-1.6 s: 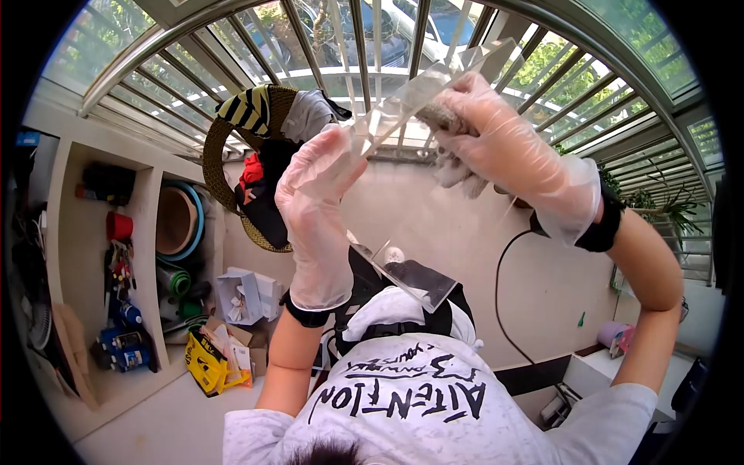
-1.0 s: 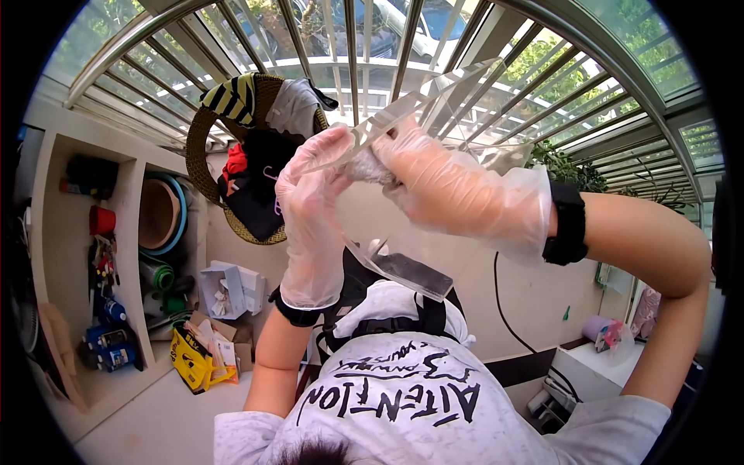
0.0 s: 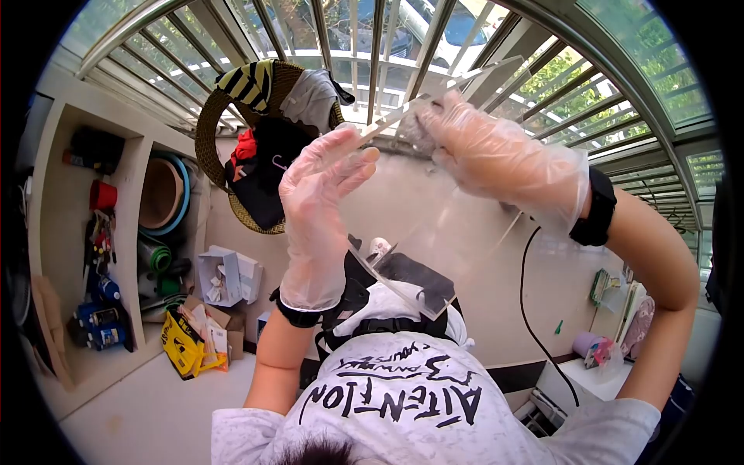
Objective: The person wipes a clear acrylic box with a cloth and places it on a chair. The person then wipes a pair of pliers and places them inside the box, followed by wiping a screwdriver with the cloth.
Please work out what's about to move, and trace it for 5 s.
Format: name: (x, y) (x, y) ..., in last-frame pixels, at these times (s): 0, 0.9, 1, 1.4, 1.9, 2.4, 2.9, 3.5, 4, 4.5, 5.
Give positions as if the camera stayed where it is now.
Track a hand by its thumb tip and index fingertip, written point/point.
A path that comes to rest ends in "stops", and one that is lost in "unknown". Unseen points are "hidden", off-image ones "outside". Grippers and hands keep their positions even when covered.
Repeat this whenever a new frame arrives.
clear acrylic box: (430, 186) (430, 192) (434, 190) (433, 191) (424, 191) (431, 195) (410, 197) (433, 202) (423, 198) (401, 188) (397, 188)
gray cloth: (416, 130) (405, 155) (387, 175) (393, 179) (434, 126) (392, 159) (467, 144) (396, 167) (456, 163) (436, 147) (439, 156)
left hand: (335, 154)/(344, 127) (337, 165)/(349, 138) (343, 162)/(354, 138) (342, 168)/(351, 142) (313, 157)/(339, 134) (332, 159)/(352, 139) (316, 167)/(337, 138) (336, 164)/(348, 138) (301, 196)/(310, 143) (299, 184)/(309, 139) (284, 185)/(292, 138)
right hand: (444, 149)/(422, 106) (437, 163)/(415, 130) (421, 181)/(395, 151) (434, 185)/(390, 153) (461, 159)/(437, 121) (388, 217)/(352, 184) (468, 141)/(449, 108) (422, 201)/(376, 165) (464, 148)/(444, 106) (438, 106)/(447, 74) (447, 140)/(448, 99)

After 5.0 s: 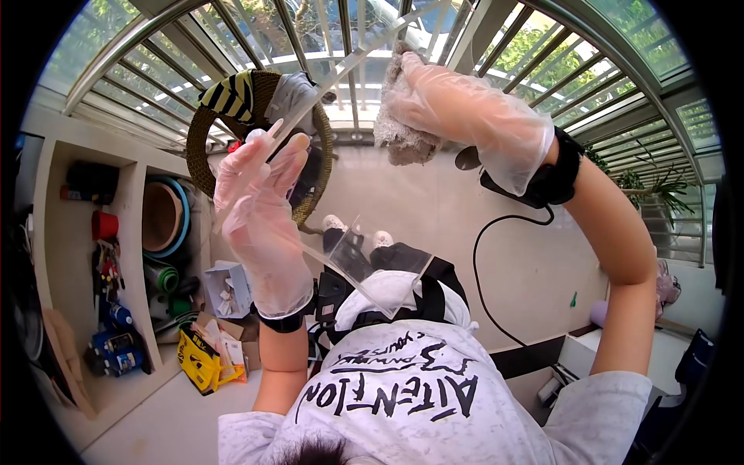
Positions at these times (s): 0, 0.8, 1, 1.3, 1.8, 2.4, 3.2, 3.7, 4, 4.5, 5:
clear acrylic box: (363, 163) (365, 167) (366, 171) (366, 163) (359, 151) (372, 151) (375, 146) (378, 165) (369, 162) (380, 163) (367, 154)
gray cloth: (401, 126) (420, 139) (414, 148) (392, 168) (341, 223) (354, 205) (367, 218) (351, 216) (340, 220) (343, 212) (361, 219)
left hand: (251, 173)/(258, 132) (289, 174)/(275, 156) (293, 173)/(280, 160) (303, 169)/(293, 161) (296, 163)/(288, 157) (317, 146)/(306, 138) (310, 134)/(302, 126) (323, 143)/(317, 139) (309, 139)/(301, 134) (334, 141)/(326, 137) (315, 129)/(303, 124)
right hand: (402, 106)/(403, 71) (439, 118)/(430, 108) (425, 148)/(442, 142) (402, 173)/(398, 157) (361, 226)/(349, 225) (351, 202)/(347, 192) (410, 225)/(378, 234) (391, 276)/(351, 225) (372, 258)/(351, 237) (374, 240)/(345, 224) (374, 234)/(370, 224)

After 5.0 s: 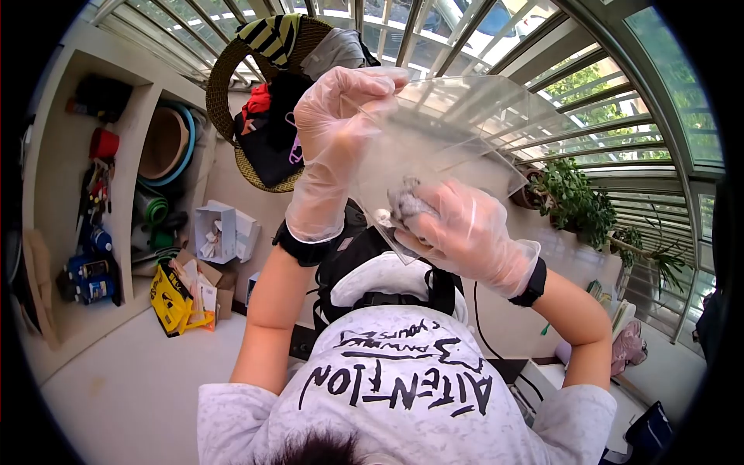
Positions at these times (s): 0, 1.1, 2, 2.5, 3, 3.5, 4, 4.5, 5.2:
clear acrylic box: (448, 145) (448, 107) (455, 89) (451, 108) (377, 107) (313, 150) (229, 206) (236, 242) (201, 262)
gray cloth: (409, 207) (428, 184) (413, 197) (416, 210) (499, 189) (306, 251) (213, 282) (256, 233) (316, 206)
left hand: (397, 96)/(386, 87) (368, 84)/(376, 78) (344, 95)/(337, 66) (345, 111)/(354, 90) (277, 128)/(272, 98) (211, 172)/(196, 136) (154, 217)/(159, 195) (144, 237)/(151, 220) (136, 254)/(137, 239)
right hand: (417, 227)/(419, 216) (442, 211)/(444, 201) (431, 195)/(393, 153) (419, 208)/(405, 192) (503, 185)/(500, 170) (336, 264)/(330, 259) (258, 301)/(221, 286) (271, 247)/(245, 239) (322, 211)/(319, 189)

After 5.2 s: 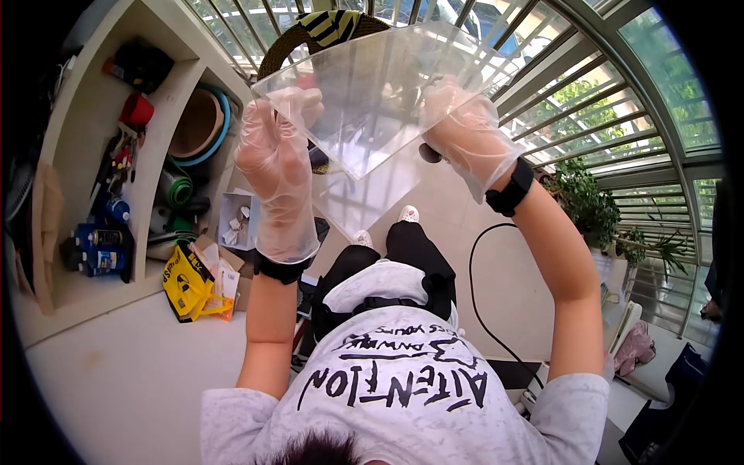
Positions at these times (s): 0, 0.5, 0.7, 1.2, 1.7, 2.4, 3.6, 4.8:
clear acrylic box: (372, 116) (292, 92) (286, 94) (273, 112) (284, 117) (335, 137) (307, 149) (333, 167)
gray cloth: (432, 126) (433, 100) (366, 114) (404, 109) (419, 114) (421, 78) (472, 164) (447, 150)
left hand: (285, 100)/(294, 87) (185, 117)/(192, 99) (189, 126)/(190, 115) (184, 143)/(194, 137) (189, 153)/(199, 144) (247, 132)/(247, 125) (233, 146)/(228, 133) (227, 165)/(242, 165)
right hand: (437, 130)/(437, 111) (436, 110)/(418, 79) (382, 139)/(345, 112) (408, 116)/(390, 75) (424, 122)/(404, 82) (415, 83)/(399, 69) (479, 161)/(454, 157) (429, 140)/(422, 121)

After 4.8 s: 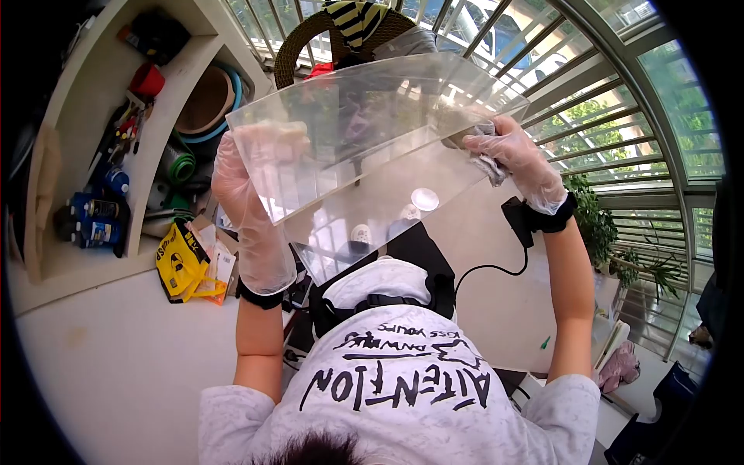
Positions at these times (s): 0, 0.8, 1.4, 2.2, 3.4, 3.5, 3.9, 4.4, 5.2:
clear acrylic box: (372, 149) (366, 137) (372, 144) (366, 135) (466, 73) (464, 70) (461, 50) (445, 52) (416, 27)
gray cloth: (479, 149) (494, 164) (472, 148) (466, 156) (436, 98) (437, 91) (451, 91) (446, 100) (399, 82)
left hand: (264, 129)/(278, 133) (269, 123)/(284, 114) (282, 128)/(287, 116) (281, 143)/(289, 144) (295, 116)/(296, 112) (303, 103)/(314, 88) (270, 89)/(300, 73) (214, 123)/(276, 83) (410, 125)/(390, 96)
right hand: (464, 136)/(456, 118) (477, 158)/(485, 161) (470, 137)/(449, 123) (480, 143)/(456, 132) (455, 79)/(430, 70) (454, 72)/(429, 63) (465, 67)/(444, 57) (455, 70)/(422, 66) (423, 56)/(402, 43)

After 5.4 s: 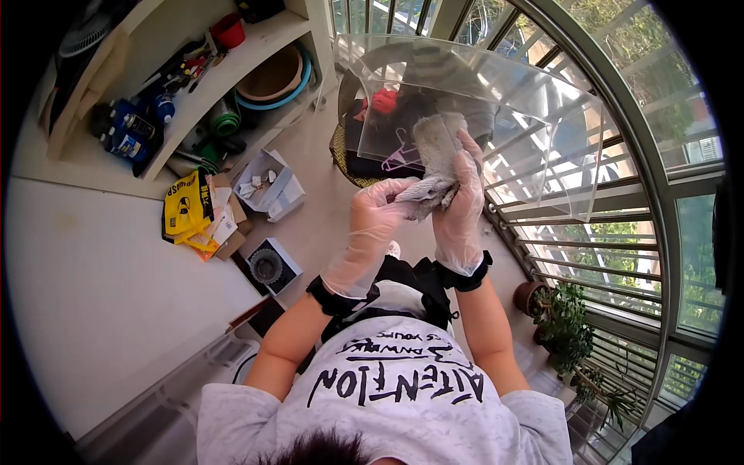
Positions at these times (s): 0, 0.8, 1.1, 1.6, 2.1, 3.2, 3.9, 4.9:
clear acrylic box: (471, 122) (514, 118) (488, 114) (497, 130) (483, 193) (367, 162) (205, 158) (305, 148)
gray cloth: (435, 163) (470, 168) (444, 164) (459, 171) (471, 212) (437, 157) (323, 165) (338, 136)
left hand: (419, 193)/(419, 177) (332, 156)/(398, 162) (419, 197)/(422, 172) (370, 188)/(382, 196) (363, 129)/(412, 141) (329, 145)/(339, 154) (203, 157)/(205, 165) (312, 179)/(311, 171)
right hand: (464, 150)/(456, 127) (505, 148)/(504, 132) (473, 154)/(473, 136) (487, 157)/(480, 132) (475, 171)/(470, 149) (442, 166)/(438, 142) (320, 161)/(318, 162) (330, 117)/(331, 133)

